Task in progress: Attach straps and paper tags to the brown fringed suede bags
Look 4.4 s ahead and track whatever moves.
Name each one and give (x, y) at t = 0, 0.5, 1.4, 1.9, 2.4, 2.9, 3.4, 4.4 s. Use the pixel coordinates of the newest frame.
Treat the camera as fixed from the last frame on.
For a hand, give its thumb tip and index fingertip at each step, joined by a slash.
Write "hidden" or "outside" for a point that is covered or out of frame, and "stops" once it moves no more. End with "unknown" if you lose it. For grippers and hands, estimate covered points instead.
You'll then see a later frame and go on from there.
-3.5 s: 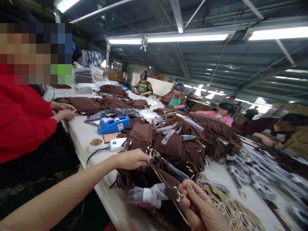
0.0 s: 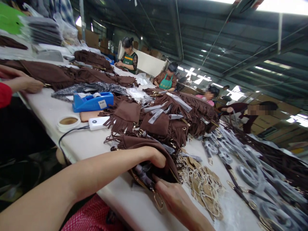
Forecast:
brown fringed suede bag: (147, 162) (148, 164) (149, 159) (145, 159) (145, 154) (142, 151) (142, 152) (144, 155)
coiled brown strap in plastic wrap: (144, 174) (144, 174) (134, 155) (142, 164) (139, 160) (146, 153) (154, 148) (156, 153)
right hand: (161, 190)/(154, 193) (163, 175)/(161, 181) (142, 163)/(138, 166) (139, 155)/(138, 151) (146, 160)/(144, 165) (151, 158)/(150, 165) (156, 145)/(154, 150) (157, 150)/(159, 157)

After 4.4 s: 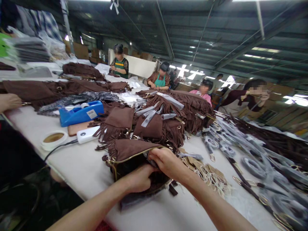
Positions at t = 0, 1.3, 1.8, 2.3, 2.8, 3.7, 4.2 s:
coiled brown strap in plastic wrap: (151, 159) hidden hidden (151, 167) hidden hidden hidden
left hand: (150, 180)/(165, 173) (151, 181)/(163, 168) (154, 181)/(163, 167) (151, 173)/(159, 168) (148, 174)/(152, 176) stops
right hand: (151, 156)/(153, 164) (158, 164)/(155, 166) (160, 164)/(156, 165) (153, 176)/(151, 180) (160, 169)/(157, 172) stops

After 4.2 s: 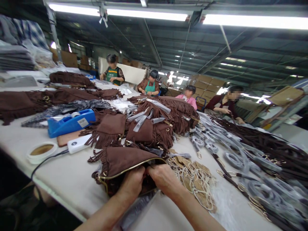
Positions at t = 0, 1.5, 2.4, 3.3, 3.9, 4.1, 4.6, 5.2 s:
left hand: (141, 175)/(145, 178) (154, 181)/(154, 189) (153, 183)/(155, 187) (155, 177)/(152, 177) (153, 181)/(154, 191) (153, 179)/(154, 187) (153, 181)/(153, 191) (151, 185)/(152, 195)
right hand: (151, 172)/(148, 175) (157, 184)/(153, 187) (156, 183)/(154, 188) (158, 187)/(154, 187) (159, 180)/(156, 187) (159, 180)/(155, 186) (157, 184)/(156, 191) (156, 186)/(156, 197)

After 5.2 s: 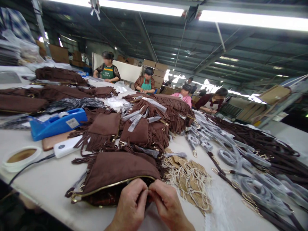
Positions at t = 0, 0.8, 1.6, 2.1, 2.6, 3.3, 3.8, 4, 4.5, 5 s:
brown fringed suede bag: (120, 175) (121, 175) (122, 176) (124, 175) (119, 177) (119, 180) (122, 179) (128, 180) (119, 180) (113, 182)
left hand: (146, 190)/(147, 202) (145, 190)/(148, 200) (64, 203)/(88, 185) (68, 193)/(81, 182) (57, 200)/(79, 184) (147, 225)/(155, 221) outside/(161, 230) (91, 201)/(112, 185) (46, 205)/(53, 211) (56, 191)/(65, 192)
right hand: (152, 191)/(151, 202) (151, 191)/(148, 197) (146, 200)/(136, 197) (140, 208)/(134, 196) (169, 190)/(164, 183) (163, 185)/(162, 186) (160, 195)/(160, 188) (164, 194)/(159, 189) (66, 219)/(49, 199) (65, 208)/(64, 209)

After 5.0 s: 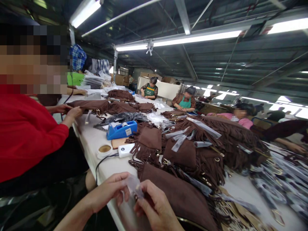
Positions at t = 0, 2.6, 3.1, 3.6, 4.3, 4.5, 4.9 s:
brown fringed suede bag: (174, 198) (166, 182) (166, 180) (161, 182) stops
brown paper tag with string: hidden hidden hidden (277, 208) (248, 218) (228, 206) outside
left hand: (132, 183)/(134, 187) (186, 215)/(195, 209) (202, 223)/(214, 229) unknown
right hand: (138, 201)/(136, 201) outside (248, 204)/(249, 204) (294, 183)/(298, 189) (257, 174)/(258, 177) (256, 180)/(256, 183) (248, 218)/(235, 221)

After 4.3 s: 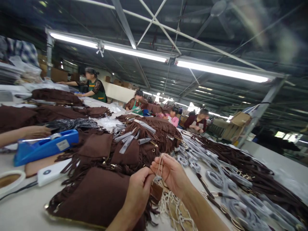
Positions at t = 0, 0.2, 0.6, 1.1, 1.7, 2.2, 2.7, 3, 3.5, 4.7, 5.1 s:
brown fringed suede bag: (99, 198) (99, 198) (99, 198) (106, 196) (105, 196) (105, 199) (103, 196) (102, 195) (101, 196) (99, 195) (97, 196)
brown paper tag with string: (156, 191) (146, 188) (159, 208) outside outside outside hidden hidden hidden hidden hidden
left hand: (153, 175)/(154, 183) (146, 177)/(147, 185) (152, 182)/(154, 189) outside outside (144, 225)/(147, 225) (145, 209)/(143, 215) (144, 210)/(144, 215) (144, 210)/(144, 216) (145, 204)/(142, 213) (144, 210)/(146, 219)
right hand: (161, 156)/(163, 158) (160, 160)/(162, 163) (150, 191)/(147, 198) (166, 229)/outside outside (163, 219)/(161, 223) (164, 206)/(160, 218) (150, 220)/outside (151, 216)/(149, 227) (150, 216)/(149, 228) (150, 219)/(150, 227)

